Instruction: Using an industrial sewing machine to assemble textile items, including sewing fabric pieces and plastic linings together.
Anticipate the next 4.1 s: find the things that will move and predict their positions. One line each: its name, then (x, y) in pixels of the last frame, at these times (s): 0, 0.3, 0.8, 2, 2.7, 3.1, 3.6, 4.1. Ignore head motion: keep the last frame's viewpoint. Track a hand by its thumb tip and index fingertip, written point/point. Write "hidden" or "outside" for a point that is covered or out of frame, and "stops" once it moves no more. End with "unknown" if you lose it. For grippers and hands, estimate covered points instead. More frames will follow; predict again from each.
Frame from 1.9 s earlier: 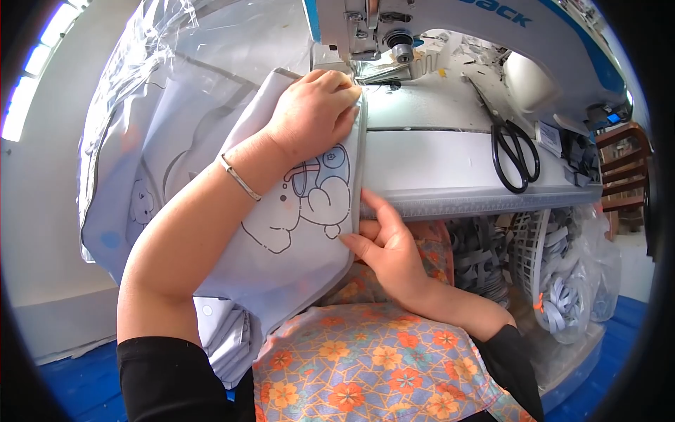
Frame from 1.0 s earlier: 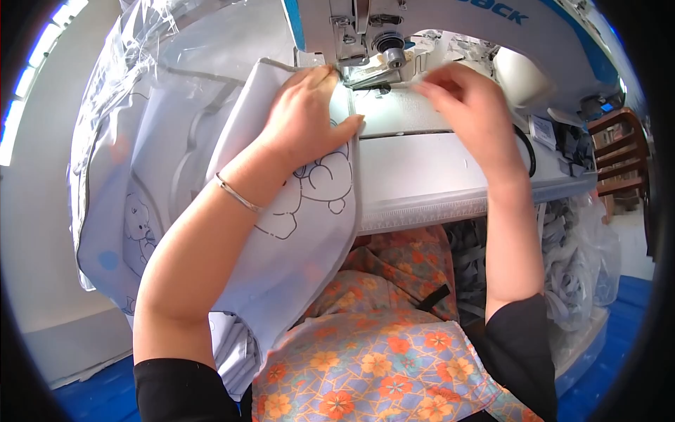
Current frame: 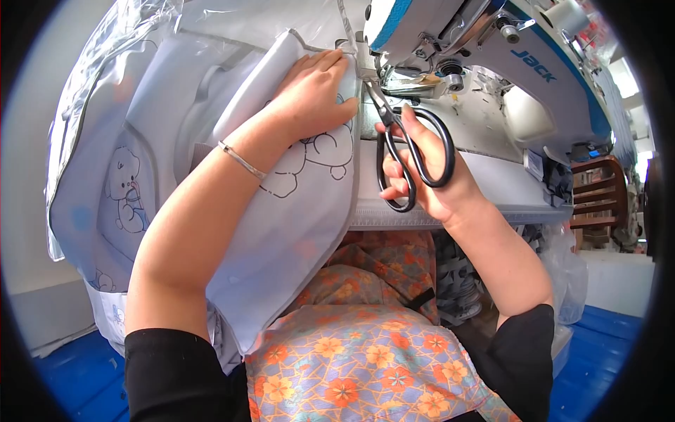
black-handled scissors: (406, 142) (390, 131) (380, 134) (420, 161) (507, 172) (510, 166) stops
grey-trimmed printed cover with clear plastic window: (185, 132) (190, 128) (188, 126) (200, 131) (186, 113) (188, 141) (185, 141) (187, 125)
left hand: (349, 98)/(341, 56) (347, 96)/(339, 56) (349, 94)/(341, 54) (319, 157)/(329, 127) (246, 240)/(256, 215) (240, 270)/(253, 243) (241, 291)/(254, 265) (219, 304)/(228, 292)
right hand: (408, 104)/(375, 133) (386, 96)/(364, 124) (372, 96)/(362, 124) (430, 181)/(417, 138) (513, 184)/(513, 162) (339, 194)/(328, 201) (355, 154)/(351, 159) (375, 102)/(376, 108)

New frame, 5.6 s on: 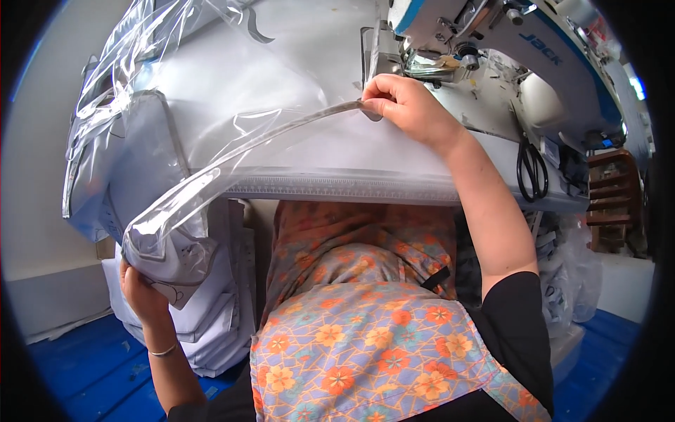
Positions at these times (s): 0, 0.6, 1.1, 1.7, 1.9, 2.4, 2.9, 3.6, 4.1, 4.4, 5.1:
grey-trimmed printed cover with clear plastic window: (169, 132) (177, 117) (178, 110) (175, 129) (174, 128) (165, 123) (164, 105) (140, 31) (141, 79) hidden hidden
left hand: (136, 264)/(138, 241) (135, 254)/(137, 229) (136, 256)/(137, 234) (175, 284)/(175, 290) (178, 285)/(177, 290) (232, 286)/(203, 276) (125, 185)/(125, 167) outside (160, 138)/(110, 119) (144, 54)/(141, 37) (241, 217)/(221, 205)
right hand: (369, 102)/(371, 105) (362, 100)/(359, 105) (363, 100)/(364, 105) (381, 135)/(368, 118) (333, 195)/(310, 178) (300, 174)/(280, 171) (306, 228)/(307, 227) (303, 145)/(279, 108) (303, 150)/(288, 141) (306, 149)/(287, 143) (332, 187)/(272, 155)

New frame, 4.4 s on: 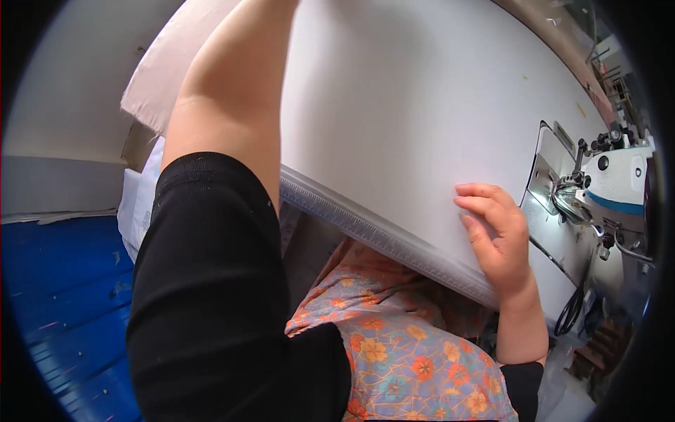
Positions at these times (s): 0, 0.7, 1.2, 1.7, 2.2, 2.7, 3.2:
pale printed fabric panel with pocket: hidden (222, 202) (190, 164) (405, 119) (391, 197) (359, 154) (344, 143)
left hand: outside (301, 195)/(287, 172) (162, 177)/(162, 170) unknown
right hand: (466, 221)/(457, 206) (449, 256)/(427, 200) (460, 254)/(438, 200) (395, 285)/(406, 233) (447, 349)/(454, 336) outside/(441, 420) (428, 407)/(432, 406)

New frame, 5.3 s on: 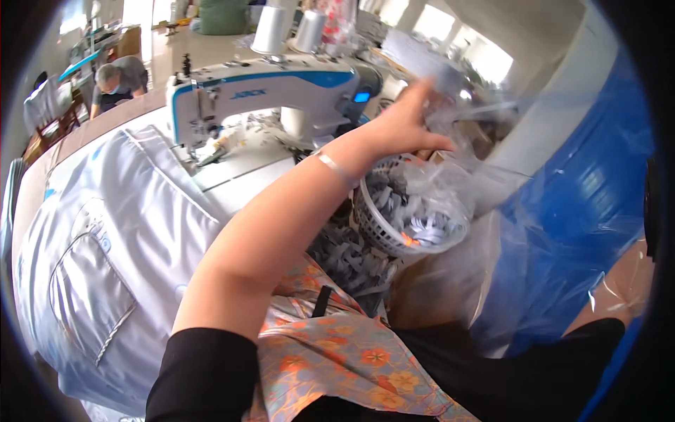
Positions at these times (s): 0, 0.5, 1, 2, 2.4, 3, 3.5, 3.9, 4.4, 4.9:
pale printed fabric panel with pocket: (116, 264) (116, 264) (116, 264) (116, 264) (116, 264) (110, 249) (103, 231) (121, 230) (131, 253) (141, 272)
clear plastic sheet: (517, 211) (243, 37) (148, 319) (129, 302) (137, 336) (143, 311) (126, 291) (137, 273) (147, 290) (173, 286)

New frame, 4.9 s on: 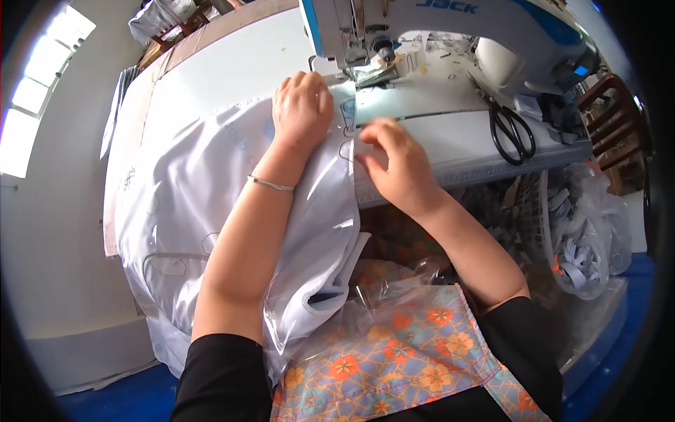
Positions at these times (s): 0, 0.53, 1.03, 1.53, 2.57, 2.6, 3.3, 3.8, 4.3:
pale printed fabric panel with pocket: (237, 222) (240, 224) (239, 224) (251, 230) (252, 223) (253, 222) (254, 196) (249, 188) (234, 183)
clear plastic sheet: (274, 243) (280, 249) (284, 246) (300, 251) (302, 256) (302, 256) (301, 232) (283, 224) (283, 229)
left hand: (331, 92)/(324, 92) (335, 90)/(333, 90) (343, 94)/(339, 86) (352, 103)/(353, 91) (359, 138)/(360, 112) (360, 138)/(359, 111) (365, 135)/(358, 107) (362, 136)/(357, 105) (343, 150)/(353, 112)
right hand: (365, 156)/(351, 139) (360, 169)/(346, 159) (360, 172)/(347, 161) (378, 153)/(365, 147) (377, 212)/(365, 203) (378, 208)/(366, 200) (390, 189)/(371, 174) (392, 183)/(371, 169) (376, 197)/(362, 177)

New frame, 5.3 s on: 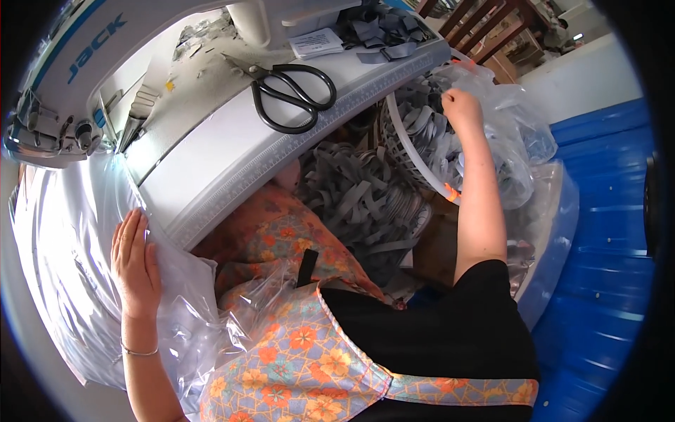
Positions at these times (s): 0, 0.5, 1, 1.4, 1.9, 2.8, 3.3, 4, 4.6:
pale printed fabric panel with pocket: (100, 269) (96, 277) (102, 285) (98, 287) (106, 285) (102, 288) (103, 281) (84, 253) (85, 286)
clear plastic sheet: (153, 306) (142, 299) (122, 304) (114, 308) (135, 285) (138, 292) (139, 286) (114, 261) (106, 286)
short grey fabric strap: (441, 99) (435, 89) (265, 200) (139, 307) (132, 301) (99, 233) (86, 213) (81, 214) hidden
left hand: (144, 244)/(142, 218) (131, 242)/(131, 223) (121, 219)/(132, 211) (94, 215)/(110, 202) (123, 166)/(130, 174) (143, 193)/(129, 164) (136, 209)/(132, 180) (82, 220)/(66, 197) (78, 222)/(77, 192)
right hand: (443, 101)/(442, 102) (432, 66)/(427, 67) (138, 282)/(129, 281) (151, 232)/(126, 206) (126, 254)/(107, 216) (179, 228)/(160, 231) (158, 191)/(144, 195) (144, 239)/(131, 223) (85, 273)/(73, 261)

